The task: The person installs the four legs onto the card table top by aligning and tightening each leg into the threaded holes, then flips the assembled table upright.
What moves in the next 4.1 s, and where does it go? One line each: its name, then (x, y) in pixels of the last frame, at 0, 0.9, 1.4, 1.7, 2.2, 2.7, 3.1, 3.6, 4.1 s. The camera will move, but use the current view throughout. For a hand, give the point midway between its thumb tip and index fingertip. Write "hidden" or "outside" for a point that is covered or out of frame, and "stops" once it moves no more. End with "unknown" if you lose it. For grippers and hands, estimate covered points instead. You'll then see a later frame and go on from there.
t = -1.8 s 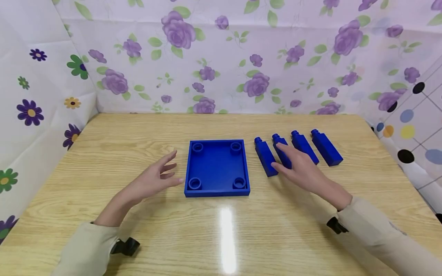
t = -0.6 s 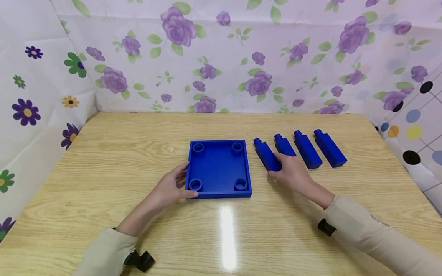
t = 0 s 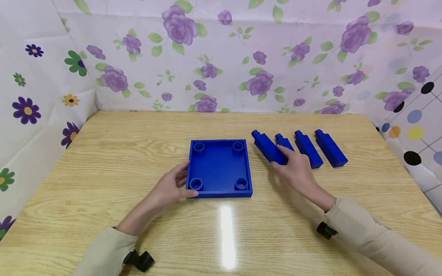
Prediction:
blue table leg: (269, 149) (263, 125) (239, 120) (225, 120) (203, 129) (195, 132) stops
right hand: (271, 154) (269, 124) (247, 108) (227, 105) (195, 115) (185, 120) (186, 122) (189, 123) (190, 124)

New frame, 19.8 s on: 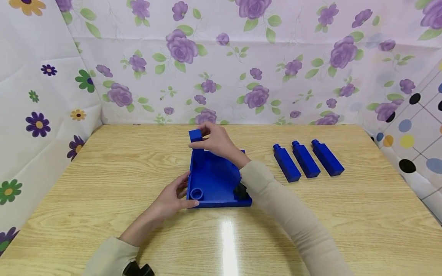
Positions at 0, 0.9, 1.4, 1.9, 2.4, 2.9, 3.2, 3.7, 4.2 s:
right hand: (191, 139) (192, 139) (192, 136) (232, 134) (274, 150) (285, 163) (285, 167) (285, 169) (285, 160)

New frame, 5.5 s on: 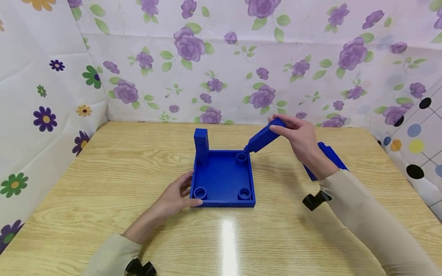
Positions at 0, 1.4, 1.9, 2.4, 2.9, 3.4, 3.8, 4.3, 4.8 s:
blue table leg: (264, 136) (243, 143) stops
right hand: (267, 122) (235, 131) (239, 131) (235, 134) (236, 133) (236, 132) (236, 130) (236, 136) (238, 137)

